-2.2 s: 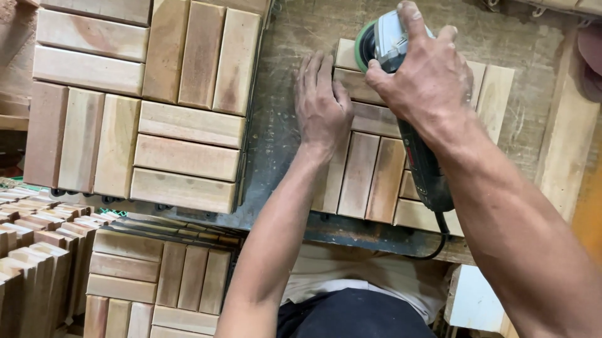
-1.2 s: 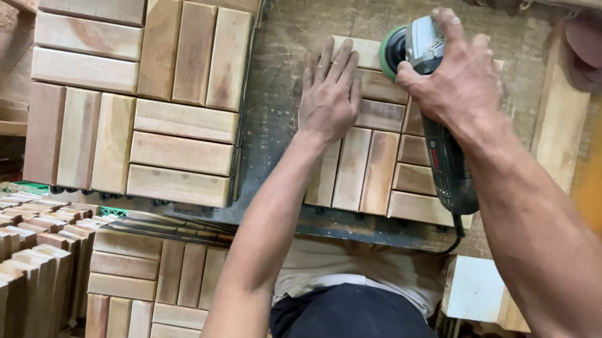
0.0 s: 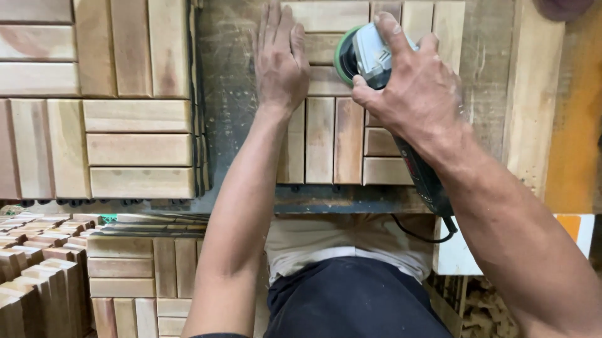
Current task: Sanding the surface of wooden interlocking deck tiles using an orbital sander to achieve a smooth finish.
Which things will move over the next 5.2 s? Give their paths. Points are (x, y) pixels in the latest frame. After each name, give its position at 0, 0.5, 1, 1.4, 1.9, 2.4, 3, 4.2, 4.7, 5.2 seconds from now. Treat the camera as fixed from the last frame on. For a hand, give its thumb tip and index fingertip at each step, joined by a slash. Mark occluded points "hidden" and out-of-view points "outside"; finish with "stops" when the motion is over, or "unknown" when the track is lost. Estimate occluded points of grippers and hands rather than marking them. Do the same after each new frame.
Bosch orbital sander with green pad: (393, 108) (478, 99) (404, 82) (377, 93) (412, 95) (464, 106) (454, 161) (392, 213) (395, 153) (361, 186)
left hand: (297, 29)/(286, 4) (292, 25)/(289, 6) (286, 27)/(282, 7) (283, 27)/(282, 8) (284, 27)/(278, 5) (283, 29)/(279, 8) (302, 34)/(293, 5) (306, 52)/(291, 21) (304, 144)/(277, 100) (245, 159)/(236, 127)
right hand: (354, 81)/(384, 19) (450, 45)/(489, 40) (360, 29)/(385, 37) (339, 46)/(370, 32) (375, 45)/(414, 35) (435, 53)/(475, 43) (421, 124)/(461, 67) (355, 203)/(363, 142) (352, 134)/(370, 69) (321, 183)/(321, 114)

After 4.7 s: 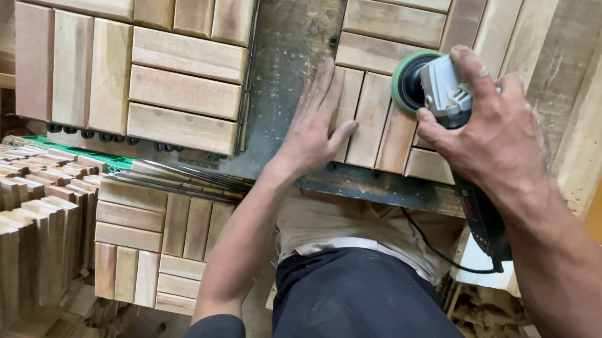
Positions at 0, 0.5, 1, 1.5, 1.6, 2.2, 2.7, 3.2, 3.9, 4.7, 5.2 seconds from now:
Bosch orbital sander with green pad: (463, 146) (419, 175) (404, 163) (418, 150) (423, 159) (483, 145) (458, 158) (537, 170) (455, 214) (509, 194) (463, 163)
left hand: (355, 121)/(340, 68) (297, 124)/(295, 87) (291, 119)/(285, 85) (285, 116)/(285, 85) (286, 116)/(284, 85) (290, 117)/(289, 85) (292, 117)/(292, 86) (368, 125)/(348, 73) (356, 111)/(358, 73) (367, 115)/(359, 73) (367, 114)/(359, 72)
right hand: (419, 118)/(458, 50) (373, 164)/(391, 90) (357, 154)/(372, 80) (370, 138)/(389, 58) (374, 147)/(393, 69) (443, 112)/(481, 45) (411, 134)/(452, 65) (504, 130)/(557, 72) (415, 199)/(456, 137) (481, 157)/(532, 105) (431, 130)/(476, 68)

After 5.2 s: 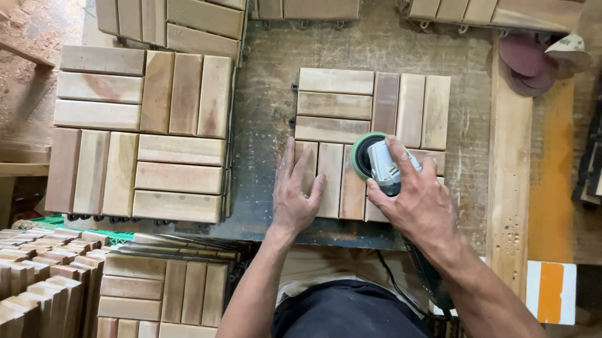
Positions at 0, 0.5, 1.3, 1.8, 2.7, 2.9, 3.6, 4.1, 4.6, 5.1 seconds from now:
Bosch orbital sander with green pad: (397, 208) (458, 199) (451, 120) (419, 124) (476, 172) (456, 197) (403, 235) (460, 234) (450, 229) (455, 197)
left hand: (322, 177)/(309, 146) (323, 176)/(311, 146) (324, 177)/(310, 145) (325, 175)/(312, 148) (324, 175)/(312, 146) (328, 174)/(311, 138) (342, 158)/(333, 131) (363, 136)/(346, 97) (366, 119)/(351, 83) (352, 116)/(344, 89)
right hand: (368, 185)/(391, 137) (428, 166)/(457, 123) (428, 79)/(462, 41) (391, 96)/(414, 51) (451, 136)/(485, 95) (430, 165)/(461, 122) (371, 227)/(390, 174) (429, 210)/(461, 162) (420, 205)/(449, 158) (428, 165)/(460, 124)

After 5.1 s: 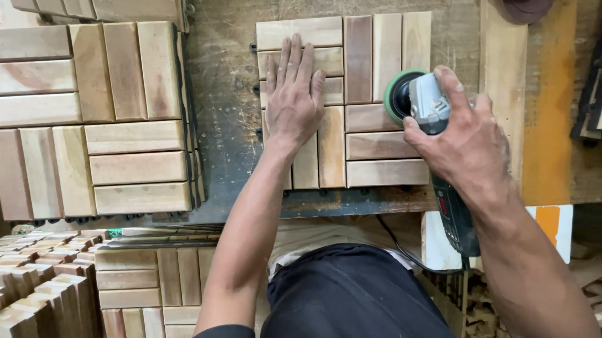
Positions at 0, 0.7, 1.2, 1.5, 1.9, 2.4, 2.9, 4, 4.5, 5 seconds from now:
Bosch orbital sander with green pad: (438, 152) (399, 107) (342, 129) (416, 136) (428, 104) (343, 86) (400, 88) (439, 159) (433, 158) (396, 80)
left hand: (321, 74)/(309, 43) (287, 137)/(264, 107) (263, 128)/(244, 100) (287, 144)/(273, 104) (310, 161)/(298, 116) (303, 140)/(285, 104) (315, 111)/(282, 77) (506, 199)/(529, 198) (334, 243)/(369, 208) (286, 140)/(258, 111)
right hand: (407, 120)/(441, 67) (363, 73)/(394, 18) (307, 112)/(321, 57) (381, 103)/(410, 49) (395, 69)/(433, 14) (302, 57)/outside (365, 55)/outside (410, 131)/(442, 76) (396, 127)/(425, 74) (353, 54)/(386, 14)

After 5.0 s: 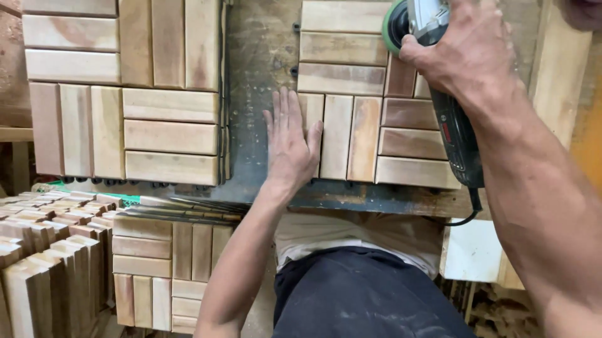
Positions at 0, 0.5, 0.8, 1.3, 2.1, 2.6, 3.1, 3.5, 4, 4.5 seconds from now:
Bosch orbital sander with green pad: (442, 75) (367, 91) (377, 132) (499, 120) (455, 207) (434, 176) (431, 69) (361, 55) (354, 55) (420, 65)
left hand: (316, 126)/(291, 94) (298, 115)/(283, 86) (306, 112)/(292, 81) (344, 76)/(324, 36) (400, 50)/(400, 12) (358, 60)/(353, 21) (352, 132)/(324, 94) (343, 133)/(316, 97) stops
right hand: (402, 43)/(442, 4) (324, 65)/(340, 2) (335, 119)/(352, 52) (470, 81)/(512, 26) (421, 189)/(455, 128) (398, 152)/(426, 92) (392, 31)/outside (317, 24)/outside (309, 28)/outside (381, 25)/outside

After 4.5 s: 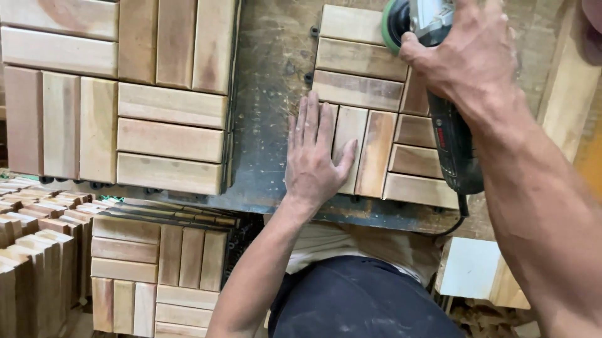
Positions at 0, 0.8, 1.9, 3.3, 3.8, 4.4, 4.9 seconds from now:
Bosch orbital sander with green pad: (442, 80) (528, 155) (388, 119) (494, 132) (413, 72) (483, 100) (429, 121)
left hand: (354, 141)/(326, 101) (351, 139)/(326, 99) (314, 133)/(300, 102) (345, 130)/(330, 92) (348, 132)/(331, 92) (349, 134)/(333, 101) (342, 130)/(316, 96)
right hand: (407, 33)/outside (522, 97)/(572, 69) (345, 83)/(377, 23) (471, 91)/(524, 32) (388, 21)/outside (461, 46)/outside (395, 79)/(435, 22)

